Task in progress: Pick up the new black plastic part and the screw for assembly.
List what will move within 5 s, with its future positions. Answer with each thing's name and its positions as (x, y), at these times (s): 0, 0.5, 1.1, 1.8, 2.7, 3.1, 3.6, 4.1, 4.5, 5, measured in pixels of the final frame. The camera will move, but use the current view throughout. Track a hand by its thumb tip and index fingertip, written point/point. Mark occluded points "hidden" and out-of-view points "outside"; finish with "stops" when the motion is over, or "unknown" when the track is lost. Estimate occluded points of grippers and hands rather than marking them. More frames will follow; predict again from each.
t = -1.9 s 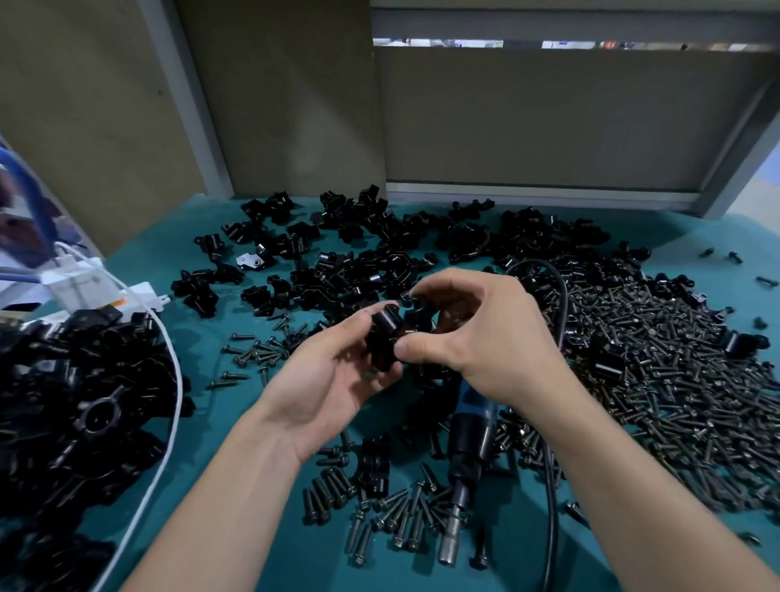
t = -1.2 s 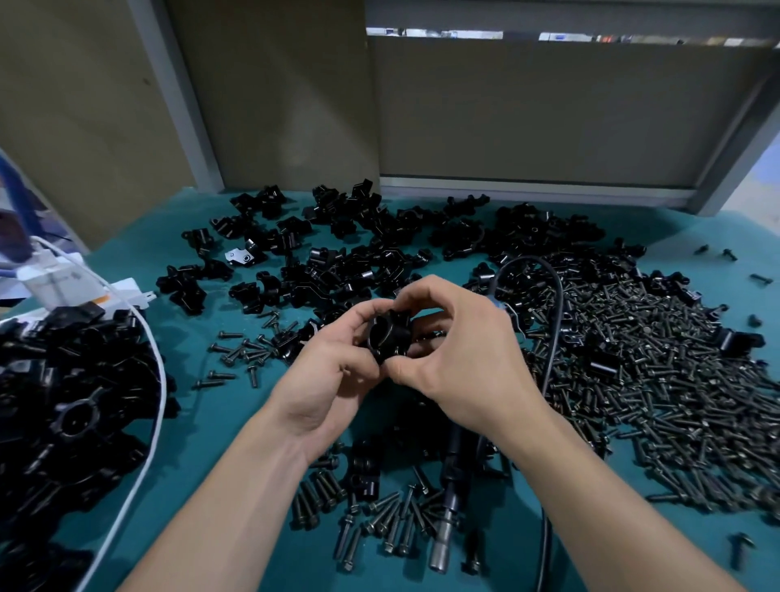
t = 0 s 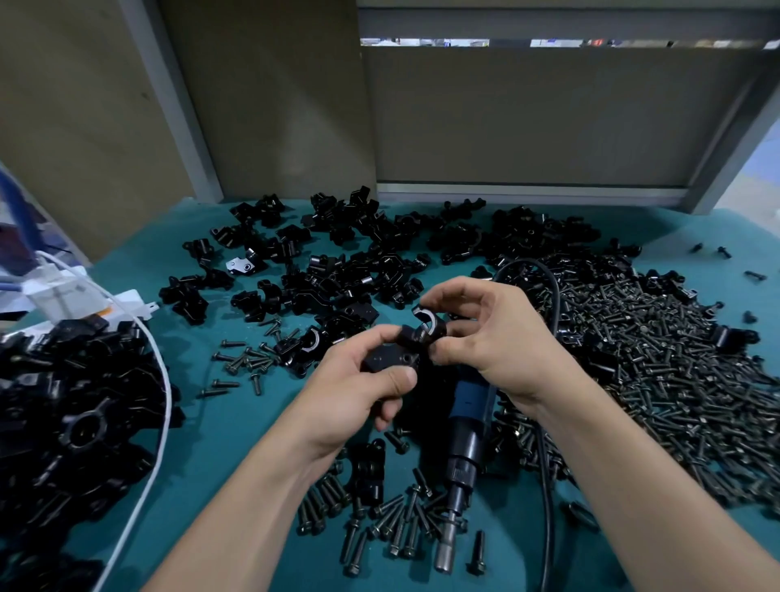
black plastic clamp body: (390, 356) (390, 346) (377, 343) (383, 360) (376, 358) (379, 362) (391, 374) (385, 368) (382, 377) (372, 385)
black plastic half-ring clamp cap: (425, 326) (412, 322) (409, 322) (413, 338) (407, 345) (409, 343) (408, 350) (410, 326) (403, 352) (388, 353)
left hand: (416, 376)/(426, 343) (416, 346)/(417, 321) (361, 317)/(405, 344) (380, 338)/(415, 341) (391, 326)/(415, 329) (397, 331)/(412, 352) (404, 324)/(420, 371) (388, 340)/(414, 353) (400, 357)/(423, 356) (400, 353)/(411, 358)
right hand: (429, 360)/(422, 309) (417, 353)/(414, 305) (400, 360)/(404, 302) (424, 368)/(405, 316) (415, 366)/(394, 332) (421, 361)/(396, 331) (422, 364)/(389, 334) (417, 350)/(406, 316) (421, 368)/(388, 338) (391, 375)/(376, 344)

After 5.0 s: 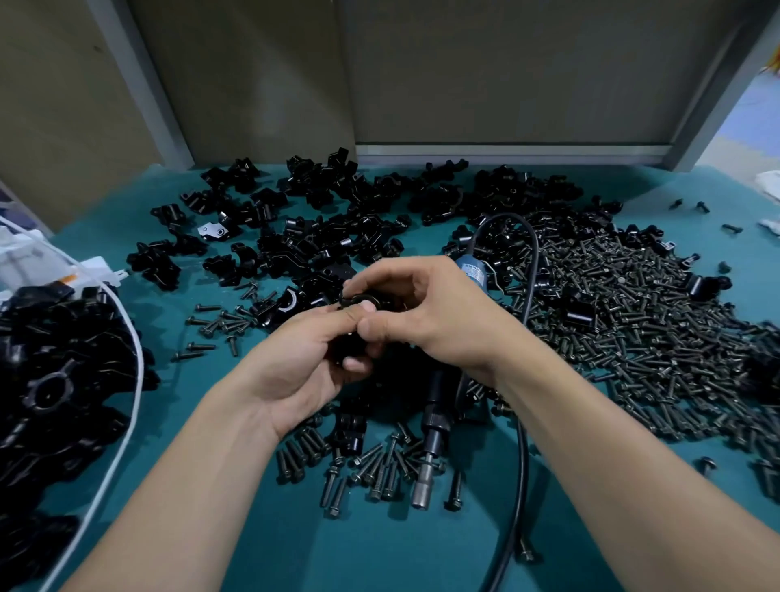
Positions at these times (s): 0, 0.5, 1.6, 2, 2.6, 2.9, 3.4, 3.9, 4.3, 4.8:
black plastic clamp body: (349, 338) (351, 324) (368, 334) (373, 310) (378, 313) (385, 317) (382, 317) (377, 319) (381, 316) (387, 313)
black plastic half-ring clamp cap: (364, 306) (360, 296) (385, 319) (391, 298) (394, 300) (397, 303) (399, 306) (394, 306) (396, 303) (398, 300)
dark metal screw: hidden hidden (496, 336) (411, 294) (409, 304) (411, 304) (417, 308) (406, 308) (410, 306) (412, 305)
left hand: (375, 305)/(388, 310) (354, 284)/(381, 288) (387, 323)/(402, 323) (393, 310)/(402, 295) (375, 269)/(401, 306) (375, 314)/(386, 322) (379, 305)/(395, 302) (399, 330)/(400, 309) (397, 326)/(392, 293) (389, 313)/(388, 291)
right hand: (368, 328)/(352, 297) (373, 296)/(367, 224) (514, 328)/(503, 344) (419, 287)/(419, 289) (406, 310)/(408, 307) stops

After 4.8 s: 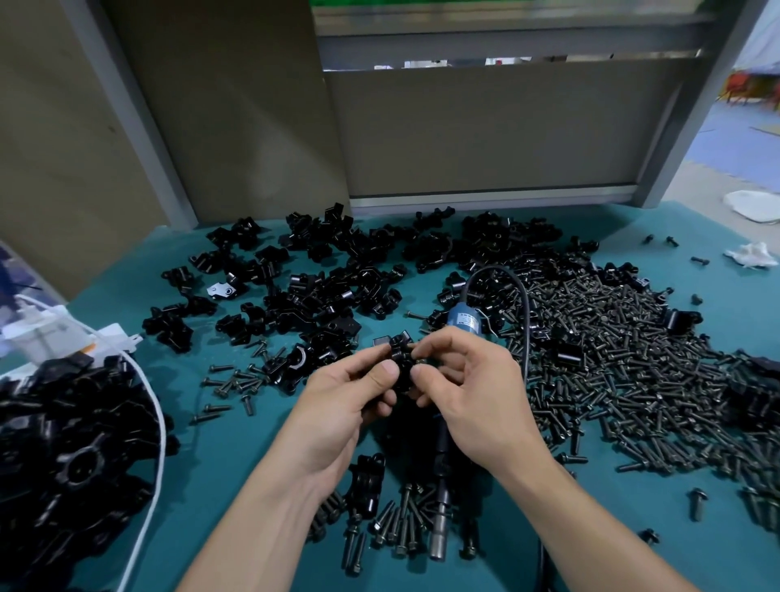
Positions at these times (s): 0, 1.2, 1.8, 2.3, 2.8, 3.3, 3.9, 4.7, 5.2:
left hand: (395, 369)/(391, 345) (397, 362)/(404, 342) (407, 363)/(406, 341) (411, 366)/(413, 338) (420, 378)/(422, 348) (416, 379)/(420, 345) (408, 371)/(420, 349) (409, 369)/(412, 334) (406, 375)/(412, 346)
right hand: (411, 369)/(413, 362) (421, 352)/(423, 347) (421, 349)/(421, 345) (415, 357)/(416, 363) (417, 355)/(415, 354) (411, 365)/(414, 366) (411, 363)/(413, 367) (417, 364)/(418, 365) (415, 359)/(414, 370)

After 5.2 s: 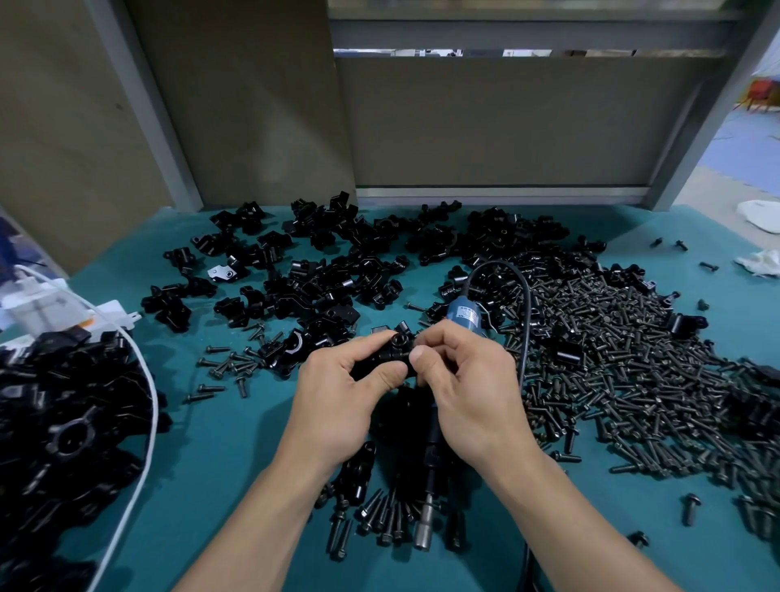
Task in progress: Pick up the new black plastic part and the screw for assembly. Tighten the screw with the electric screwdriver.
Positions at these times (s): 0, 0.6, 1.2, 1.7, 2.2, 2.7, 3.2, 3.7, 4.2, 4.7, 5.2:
black plastic clamp body: (381, 358) (385, 355) (383, 360) (387, 363) (366, 352) (338, 386) (342, 391) (346, 394) (345, 399) stops
black plastic half-ring clamp cap: (401, 343) (402, 343) (400, 347) (403, 352) (382, 340) (352, 372) (356, 379) (361, 383) (360, 387) stops
dark metal screw: (412, 348) (411, 346) (408, 349) (411, 350) hidden hidden hidden (379, 387) (372, 392) (365, 389) (365, 391)
blue electric screwdriver: (435, 413) (435, 413) (435, 413) (435, 413) (449, 374) (482, 328) (513, 330) (519, 333) (516, 340) stops
left hand: (401, 365)/(408, 334) (398, 361)/(410, 331) (399, 366)/(398, 331) (408, 366)/(404, 332) (379, 347)/(363, 319) (351, 376)/(333, 351) (354, 388)/(341, 357) (362, 395)/(348, 361) (360, 401)/(347, 368) stops
right hand: (412, 348)/(410, 359) (413, 339)/(425, 375) (411, 343)/(432, 384) (415, 335)/(430, 390) (418, 373)/(476, 370) (466, 325)/(462, 311) (493, 291)/(506, 301) (502, 296)/(518, 307) (495, 303)/(515, 311) (491, 307)/(514, 310) (490, 308)/(514, 311)

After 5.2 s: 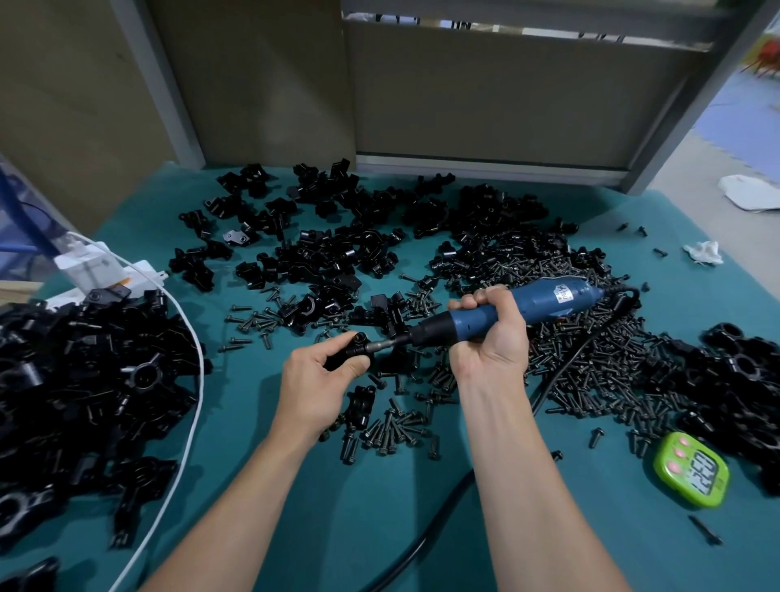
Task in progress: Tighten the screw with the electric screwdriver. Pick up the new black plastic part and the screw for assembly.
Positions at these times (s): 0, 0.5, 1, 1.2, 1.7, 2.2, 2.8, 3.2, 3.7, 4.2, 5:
black plastic clamp body: (347, 353) (345, 354) (342, 353) (345, 357) (311, 341) (310, 360) (358, 376) (372, 384) (362, 364) (351, 361) (330, 360)
black plastic half-ring clamp cap: (358, 344) (357, 348) (353, 347) (357, 352) (323, 328) (319, 343) (366, 355) (378, 364) (378, 351) (364, 347) (335, 344)
blue electric screwdriver: (484, 317) (480, 319) (476, 302) (477, 320) (463, 316) (442, 318) stops
left hand: (365, 359)/(353, 329) (370, 360)/(362, 329) (362, 354)/(356, 328) (364, 356)/(360, 332) (311, 326)/(316, 326) (309, 334)/(326, 338) (364, 345)/(375, 347) (381, 367)/(393, 356) (381, 350)/(375, 336) (367, 350)/(366, 333) (355, 362)/(349, 354)
right hand: (471, 289)/(489, 293) (470, 291)/(487, 296) (466, 276)/(482, 263) (480, 292)/(487, 282) (449, 314)/(459, 295) (452, 318)/(471, 314) (362, 358)/(368, 361) (380, 386)/(381, 371) (377, 379)/(374, 363) (363, 373)/(365, 350) (431, 454)/(430, 433)

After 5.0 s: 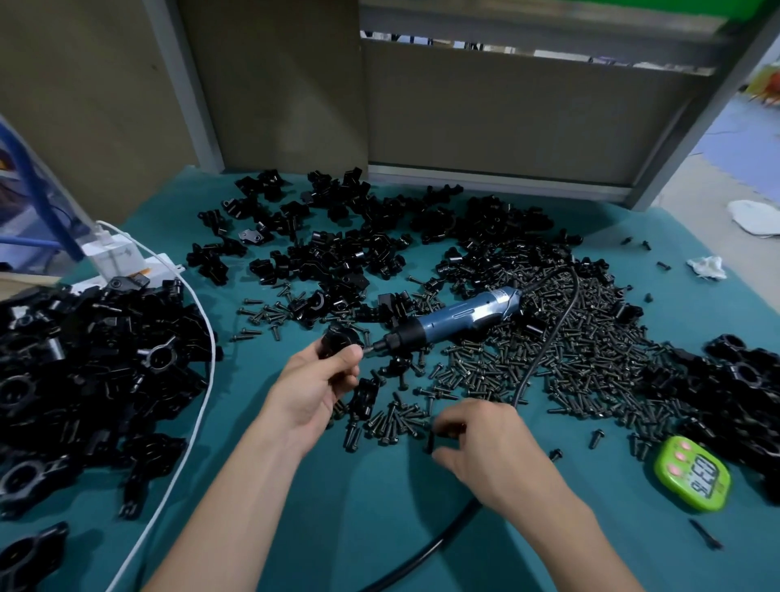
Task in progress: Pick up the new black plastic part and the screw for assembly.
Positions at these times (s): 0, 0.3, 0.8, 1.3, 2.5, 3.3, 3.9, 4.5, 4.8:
black plastic clamp body: (338, 350) (344, 354) (353, 359) (356, 349) (360, 356) (362, 357) (364, 358) (366, 362) (367, 365)
black plastic half-ring clamp cap: (342, 336) (354, 341) (364, 347) (364, 338) (372, 345) (374, 346) (376, 347) (379, 350) (380, 353)
dark metal screw: (430, 441) (423, 440) (387, 355) (392, 354) (390, 348) (392, 351) stops
left hand: (361, 353)/(355, 346) (368, 364)/(361, 343) (381, 365)/(377, 342) (382, 365)/(380, 342) (385, 374)/(388, 349) (388, 376)/(392, 347) (388, 378)/(392, 349) (390, 379)/(392, 355) (393, 383)/(397, 357)
right hand: (432, 448)/(432, 427) (408, 441)/(419, 435) (402, 356)/(390, 350) (398, 345)/(394, 345) (392, 347)/(393, 368) (401, 351)/(396, 369) (398, 351)/(397, 372) (396, 352)/(398, 377) (400, 352)/(405, 380)

